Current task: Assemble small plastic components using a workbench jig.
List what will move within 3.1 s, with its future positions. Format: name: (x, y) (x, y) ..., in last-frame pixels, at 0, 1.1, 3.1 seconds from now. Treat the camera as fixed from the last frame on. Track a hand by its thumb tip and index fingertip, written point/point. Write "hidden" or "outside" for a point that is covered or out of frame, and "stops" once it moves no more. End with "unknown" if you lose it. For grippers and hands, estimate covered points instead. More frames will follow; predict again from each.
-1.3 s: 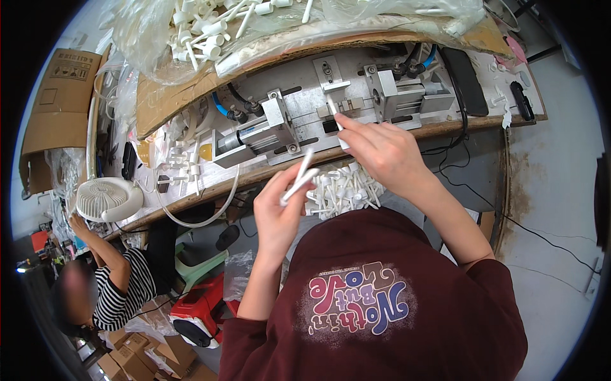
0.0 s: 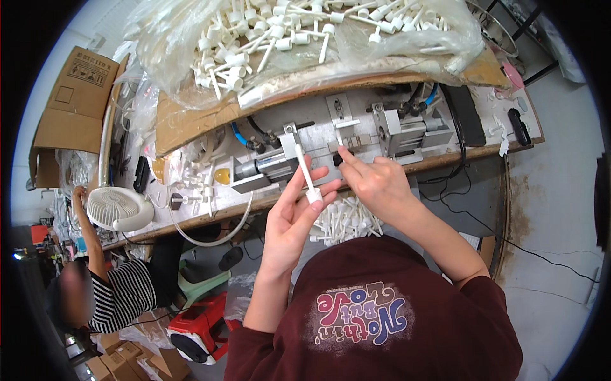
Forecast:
white plastic stem with cylindrical head: (306, 175) (340, 140) hidden
bunch of white plastic stems: hidden (321, 35) (392, 167)
left hand: (323, 202)/(309, 160) (349, 181)/(350, 167) (347, 188)/(348, 174)
right hand: (354, 179)/(351, 170) (323, 44)/(328, 30) (394, 166)/(376, 159)

